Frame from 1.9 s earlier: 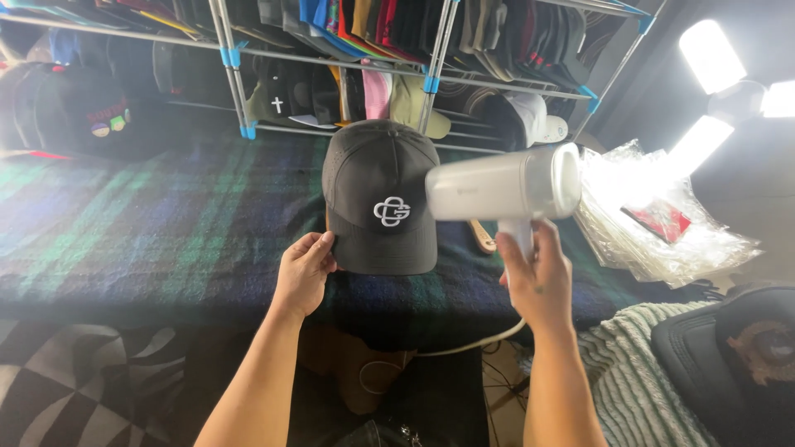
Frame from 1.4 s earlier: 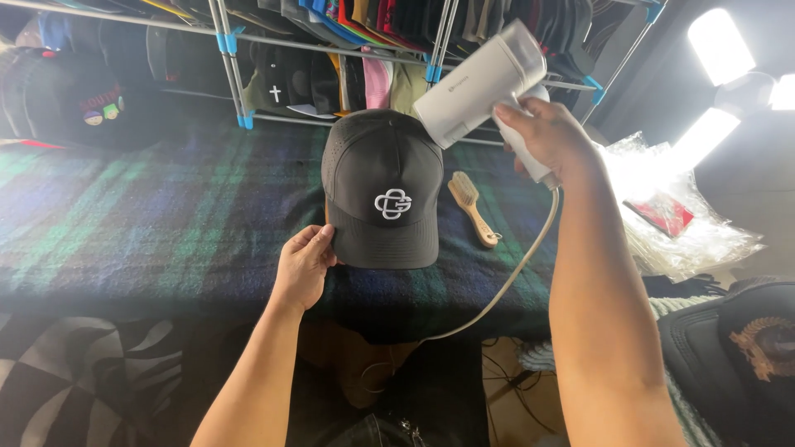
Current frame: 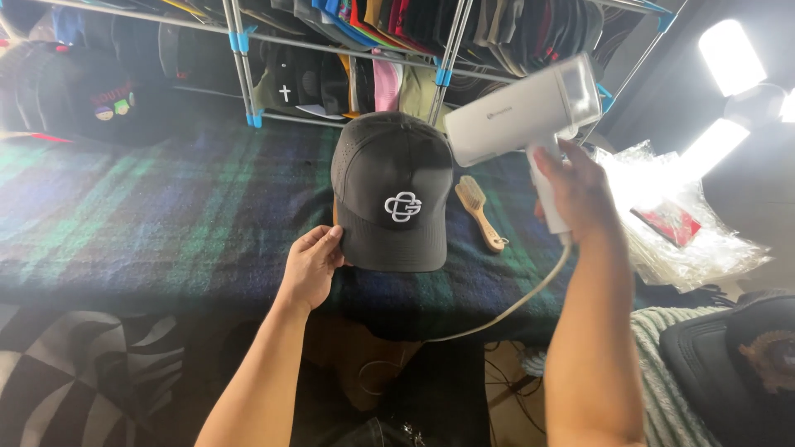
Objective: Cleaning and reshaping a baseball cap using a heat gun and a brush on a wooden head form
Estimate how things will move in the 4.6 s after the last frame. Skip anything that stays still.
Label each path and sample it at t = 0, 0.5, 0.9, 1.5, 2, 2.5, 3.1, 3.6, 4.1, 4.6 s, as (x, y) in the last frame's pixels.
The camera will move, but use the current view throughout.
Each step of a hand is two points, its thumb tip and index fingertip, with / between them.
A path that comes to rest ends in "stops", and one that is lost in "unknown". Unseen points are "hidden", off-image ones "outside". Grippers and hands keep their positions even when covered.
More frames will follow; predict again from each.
white handheld heat gun (steamer): (525, 115) (459, 63) (479, 135) (502, 124) (503, 221) (492, 237) (370, 210) (278, 177) (513, 224) (424, 227)
left hand: (339, 227)/(347, 239) (339, 227)/(344, 246) (344, 231)/(351, 244) (343, 229)/(349, 241) (337, 228)/(346, 238) (329, 237)/(350, 228) (283, 238)/(352, 222) (279, 242)/(348, 223) (340, 248)/(347, 226) (289, 239)/(352, 221)
right hand: (536, 147)/(548, 143) (475, 68)/(499, 57) (492, 142)/(500, 161) (502, 162)/(518, 149) (486, 254)/(502, 251) (497, 273)/(512, 274) (389, 260)/(402, 222) (318, 217)/(320, 179) (526, 264)/(530, 255) (439, 273)/(448, 243)

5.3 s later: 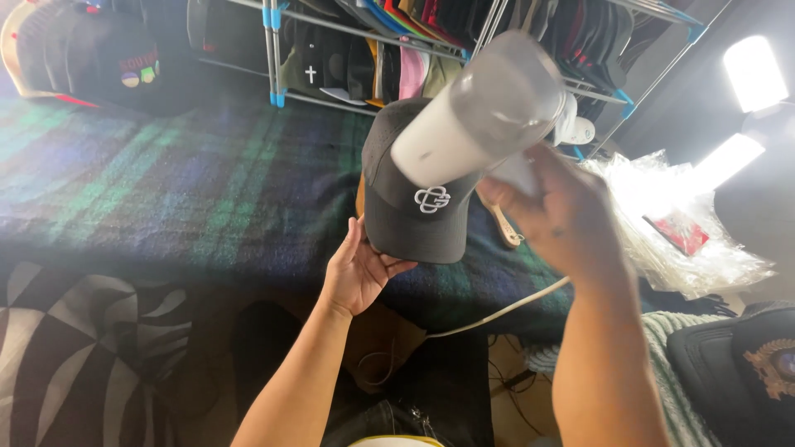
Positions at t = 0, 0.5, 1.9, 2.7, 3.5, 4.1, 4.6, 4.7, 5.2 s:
white handheld heat gun (steamer): (482, 118) (352, 202) (339, 96) (377, 44) (392, 51) (315, 123) (309, 140) (308, 133) (315, 87)
left hand: (347, 220)/(378, 205) (428, 267)/(419, 231) (365, 129)/(362, 127) (367, 93)/(364, 78) (383, 67)/(354, 64) (328, 169)/(318, 176) (315, 174)/(309, 181) (313, 162)/(307, 171) (328, 119)/(303, 117)
right hand: (478, 186)/(505, 144) (411, 259)/(422, 212) (480, 110)/(440, 126) (466, 108)/(465, 107) (470, 115)/(456, 116) stops

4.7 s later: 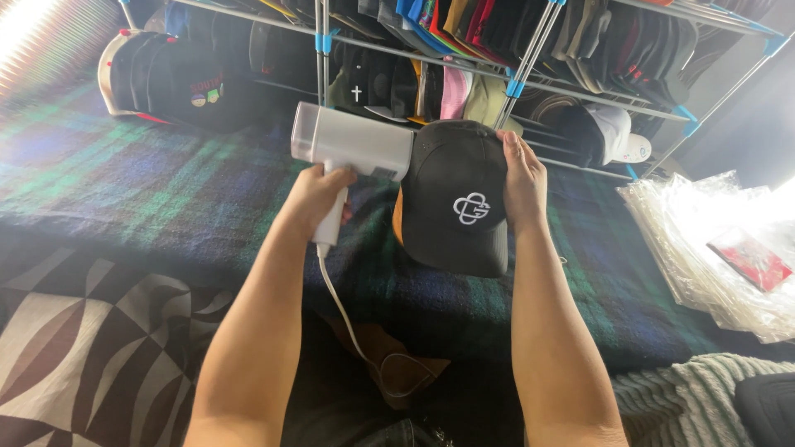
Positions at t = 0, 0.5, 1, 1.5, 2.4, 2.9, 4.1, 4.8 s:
white handheld heat gun (steamer): (348, 147) (357, 103) (463, 61) (442, 62) (340, 148) (355, 131) (475, 83) (435, 126)
left hand: (351, 174)/(345, 182) (367, 133)/(345, 131) (432, 74)/(422, 57) (423, 69)/(411, 49) (343, 174)/(321, 165) (361, 170)/(331, 163) (437, 111)/(425, 80) (404, 174)/(386, 151)
right hand: (508, 133)/(494, 134) (510, 135)/(497, 135) (509, 134)/(498, 131) (524, 152)/(517, 140) (521, 196)/(523, 184) (515, 194)/(518, 182) (518, 198)/(498, 181) (513, 203)/(495, 186)

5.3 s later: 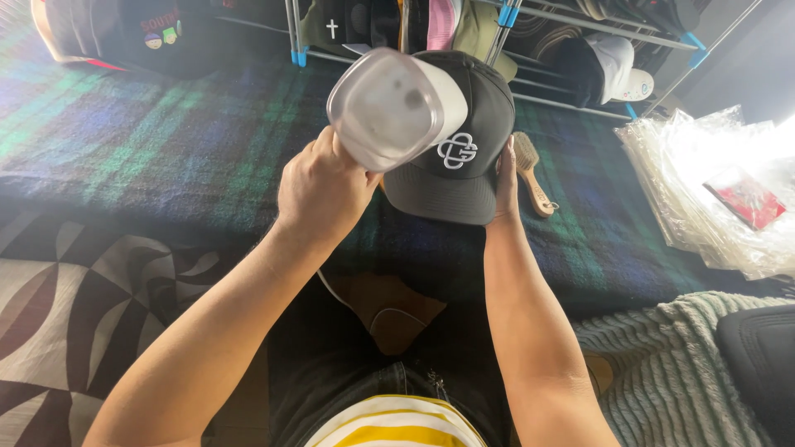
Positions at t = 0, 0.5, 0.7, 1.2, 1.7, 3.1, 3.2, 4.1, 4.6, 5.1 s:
white handheld heat gun (steamer): (397, 112) (386, 171) (376, 175) (346, 26) (409, 1) (354, 47) (353, 59) (522, 190) (644, 159) (583, 143)
left hand: (371, 165)/(350, 149) (334, 182)/(331, 173) (321, 180)/(327, 162) (331, 81)/(300, 51) outside (347, 77)/(335, 89) (344, 93)/(330, 101) (479, 246)/(451, 210) (456, 210)/(457, 167) (385, 170)/(376, 144)
right hand: (500, 133)/(500, 119) (503, 135)/(507, 123) (506, 136)/(508, 122) (505, 134)/(487, 117) (503, 139)/(487, 124) (500, 134)/(470, 133) (506, 135)/(477, 132) (462, 260)/(461, 199) (592, 189)/(592, 191) (563, 177)/(578, 163)

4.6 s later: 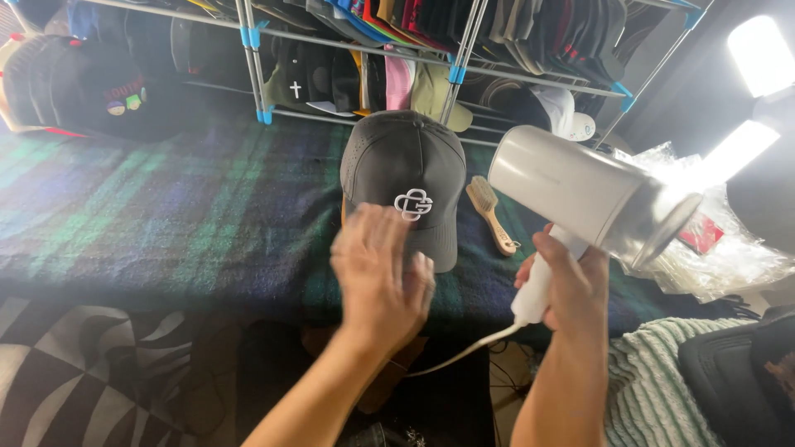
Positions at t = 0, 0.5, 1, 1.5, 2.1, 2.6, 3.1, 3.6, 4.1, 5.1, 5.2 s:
white handheld heat gun (steamer): (584, 201) (529, 189) (499, 77) (528, 171) (504, 140) (550, 116) (501, 126) (553, 191) (454, 231) (534, 110) (524, 104)
left hand: (418, 258)/(414, 217) (350, 220)/(341, 195) (349, 218)/(345, 194) (348, 220)/(339, 196) (348, 225)/(341, 201) (349, 219)/(346, 196) (348, 219)/(347, 198) (348, 233)/(356, 210) (324, 226)/(351, 214) (354, 236)/(351, 211) (352, 238)/(348, 211)
right hand: (542, 231)/(543, 232) (513, 221)/(527, 206) (513, 84)/(516, 94) (537, 184)/(522, 205) (512, 149)/(509, 170) (559, 138)/(557, 159) (507, 133)/(524, 147) (563, 222)/(569, 251) (471, 277)/(477, 241) (543, 138)/(550, 122) (537, 127)/(539, 116)

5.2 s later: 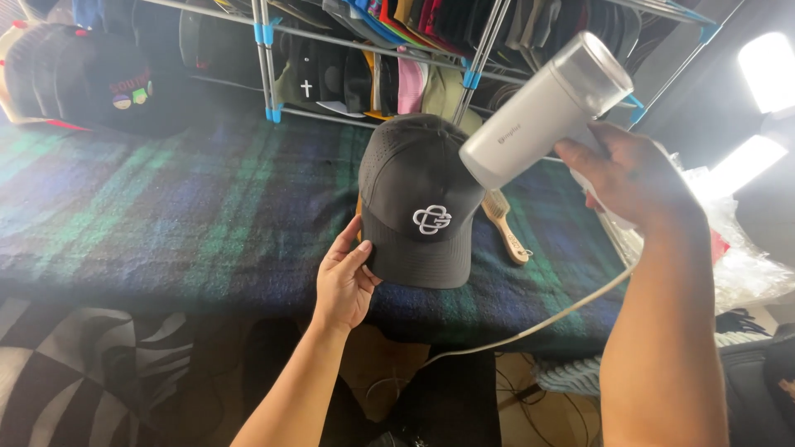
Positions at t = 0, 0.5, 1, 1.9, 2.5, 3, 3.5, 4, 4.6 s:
white handheld heat gun (steamer): (549, 117) (489, 73) (530, 82) (508, 88) (249, 47) (384, 19) (414, 44) (355, 69) (268, 129)
left hand: (365, 245)/(360, 217) (367, 124)/(388, 141) (365, 150)/(374, 141) (338, 140)/(352, 143) (354, 97)/(362, 102) (362, 72)/(355, 82) (388, 66)/(367, 56) (332, 95)/(316, 97) (288, 150)/(255, 155)
right hand: (564, 142)/(562, 129) (505, 74)/(529, 105) (544, 91)/(556, 94) (517, 98)/(528, 119) (356, 209)/(358, 124) (468, 150)/(470, 136) (470, 155)/(469, 139) (474, 158)/(474, 135) (521, 187)/(523, 183)

